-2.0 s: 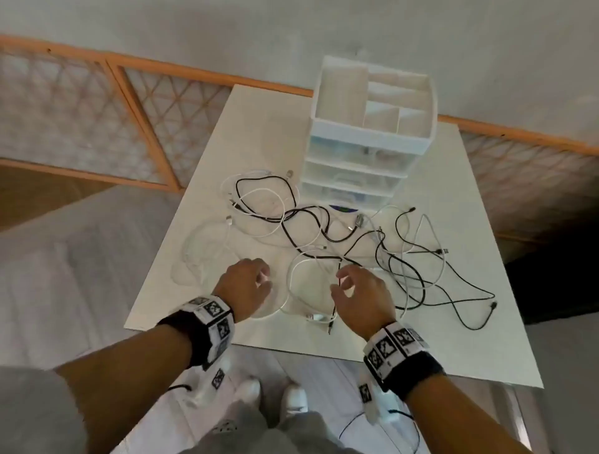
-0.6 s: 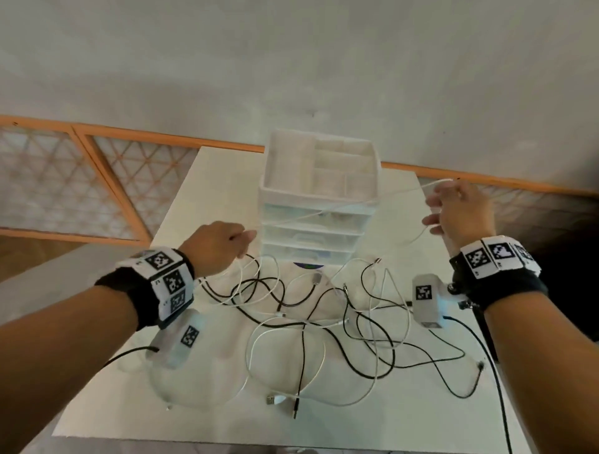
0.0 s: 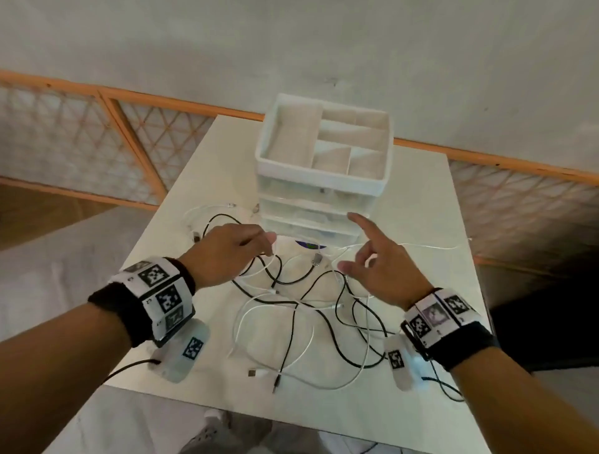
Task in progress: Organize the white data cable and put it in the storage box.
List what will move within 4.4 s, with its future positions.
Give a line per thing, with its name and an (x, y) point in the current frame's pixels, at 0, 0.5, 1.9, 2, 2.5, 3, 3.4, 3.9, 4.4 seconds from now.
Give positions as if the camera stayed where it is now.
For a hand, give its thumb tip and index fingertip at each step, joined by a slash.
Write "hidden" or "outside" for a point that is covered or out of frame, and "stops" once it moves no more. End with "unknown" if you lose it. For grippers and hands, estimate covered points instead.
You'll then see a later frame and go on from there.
bunch of white data cables: (314, 253) (269, 292) (277, 209) (282, 207) (300, 195) (287, 229) (294, 228) (295, 215) (273, 204)
left hand: (275, 232)/(268, 257) (232, 298)/(240, 309) (242, 212)/(255, 226) (242, 203)/(256, 221) (243, 149)/(228, 177) (214, 176)/(219, 207) (287, 240)/(296, 275) (231, 236)/(222, 261) (247, 180)/(254, 196)
right hand: (340, 261)/(345, 215) (328, 282)/(328, 244) (307, 200)/(297, 195) (316, 202)/(305, 196) (341, 240)/(347, 263) (363, 185)/(367, 206) (324, 107)/(316, 122) (446, 117)/(421, 175) (369, 87)/(332, 123)

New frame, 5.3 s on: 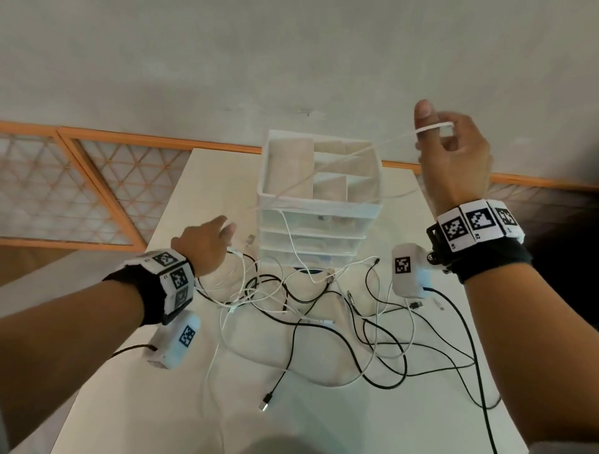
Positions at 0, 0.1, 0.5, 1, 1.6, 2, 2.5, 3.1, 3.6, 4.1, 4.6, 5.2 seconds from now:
bunch of white data cables: (292, 229) (289, 232) (294, 229) (311, 231) (298, 241) (328, 247) (307, 285) (276, 278) (282, 255) (287, 244) (308, 209) (300, 240)
left hand: (234, 219)/(228, 232) (230, 216)/(227, 228) (250, 234)/(243, 249) (268, 264)/(268, 256) (260, 227)/(263, 252) (304, 217)/(311, 243) (242, 306)/(244, 322) (275, 281)/(262, 304) (264, 230)/(266, 253) (270, 238)/(269, 261) (236, 154)/(233, 183) (240, 200)/(253, 201)
right hand: (426, 103)/(430, 116) (421, 119)/(437, 127) (388, 132)/(407, 125) (427, 73)/(449, 65) (397, 179)/(412, 169) (362, 253)/(365, 200) (388, 235)/(396, 221) (298, 241)/(294, 248) (307, 203)/(300, 208) (319, 199)/(314, 198) (344, 271)/(354, 286) (354, 203)/(349, 231)

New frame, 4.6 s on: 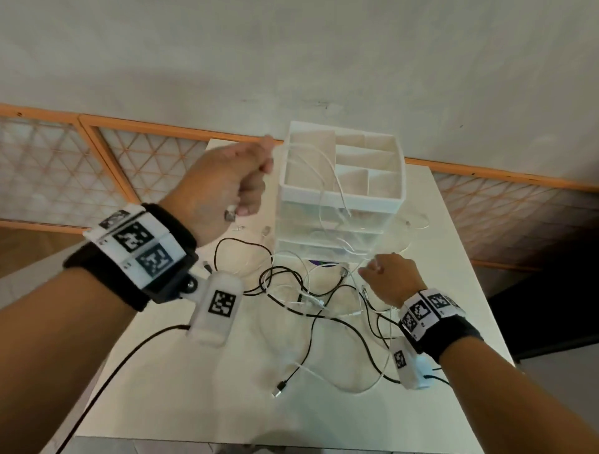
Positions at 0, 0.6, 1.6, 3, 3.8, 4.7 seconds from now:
bunch of white data cables: (332, 201) (323, 232) (340, 241) (323, 220) (349, 225) (345, 229)
left hand: (268, 143)/(264, 172) (265, 190)/(276, 192) (277, 195)/(281, 217) (304, 222)/(314, 242) (329, 205)/(325, 238) (286, 215)/(286, 228)
right hand: (362, 265)/(372, 280) (379, 196)/(372, 225) (441, 236)/(419, 198) (344, 240)/(336, 237) (363, 198)/(364, 199) (417, 244)/(414, 210)

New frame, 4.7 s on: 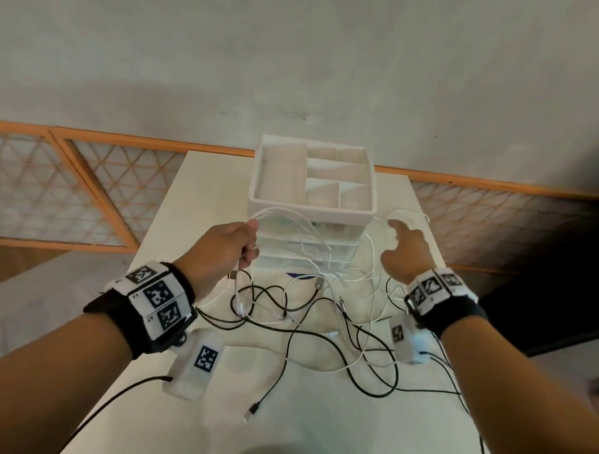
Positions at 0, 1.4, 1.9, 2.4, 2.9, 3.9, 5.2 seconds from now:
bunch of white data cables: (314, 243) (300, 279) (297, 308) (263, 261) (278, 261) (274, 240) (309, 251)
left hand: (253, 231)/(252, 244) (232, 316)/(189, 335) (229, 321)/(226, 339) (218, 276)/(226, 296) (218, 276)/(220, 305) (266, 229)/(259, 260) (266, 257)/(257, 276)
right hand: (389, 255)/(387, 221) (359, 250)/(367, 251) (273, 357)/(276, 342) (334, 199)/(332, 199) (391, 155)/(391, 157) (293, 237)/(280, 225) (480, 91)/(457, 86)

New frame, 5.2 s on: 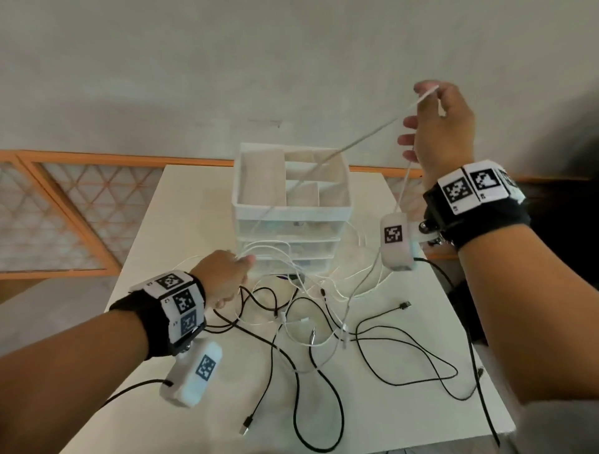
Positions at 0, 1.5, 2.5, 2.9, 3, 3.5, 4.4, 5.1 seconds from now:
bunch of white data cables: (295, 248) (309, 267) (310, 277) (296, 276) (293, 284) (293, 242) (282, 223) (294, 254)
left hand: (254, 258)/(247, 278) (254, 298)/(234, 314) (240, 309)/(233, 325) (229, 304)/(229, 317) (234, 299)/(226, 314) (281, 249)/(284, 263) (254, 210)/(260, 227) (253, 257)/(243, 276)
right hand: (431, 90)/(411, 88) (363, 239)/(360, 238) (361, 235)/(369, 237) (351, 283)/(346, 245) (350, 298)/(330, 273) (301, 248)/(298, 250) (282, 278)/(269, 281) (365, 172)/(360, 177)

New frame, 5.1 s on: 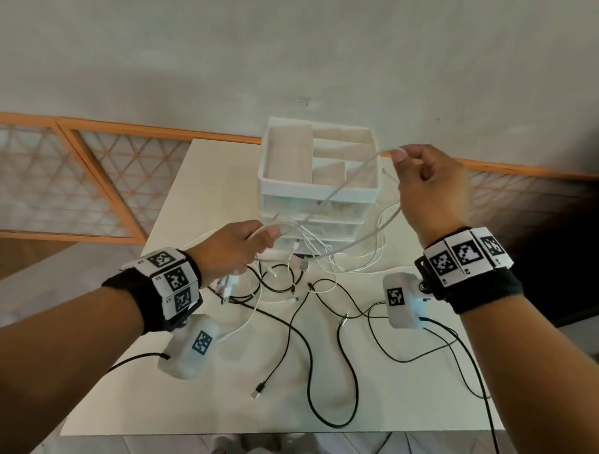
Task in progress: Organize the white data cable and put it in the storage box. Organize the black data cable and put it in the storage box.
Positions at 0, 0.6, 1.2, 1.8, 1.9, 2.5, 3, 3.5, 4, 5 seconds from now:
bunch of white data cables: (318, 229) (313, 226) (317, 231) (315, 229) (315, 228) (321, 236) (316, 252) (307, 267) (303, 232) (322, 257)
thick black data cable: (311, 356) (311, 356) (311, 356) (311, 356) (311, 356) (311, 356) (311, 356) (321, 335) (303, 208) (348, 199)
left hand: (277, 230)/(266, 248) (247, 195)/(240, 218) (260, 218)/(235, 245) (253, 212)/(239, 238) (258, 212)/(242, 235) (273, 200)/(268, 231) (309, 225)/(285, 252) (249, 288)/(240, 303) (284, 228)/(282, 245) (255, 256)/(248, 275)
right hand: (400, 150)/(394, 155) (393, 213)/(392, 217) (412, 89)/(413, 90) (381, 119)/(403, 107) (386, 127)/(408, 112) (407, 175)/(423, 135) (310, 271)/(321, 274) (314, 334)/(327, 325) (320, 210)/(314, 208) (408, 136)/(414, 153)

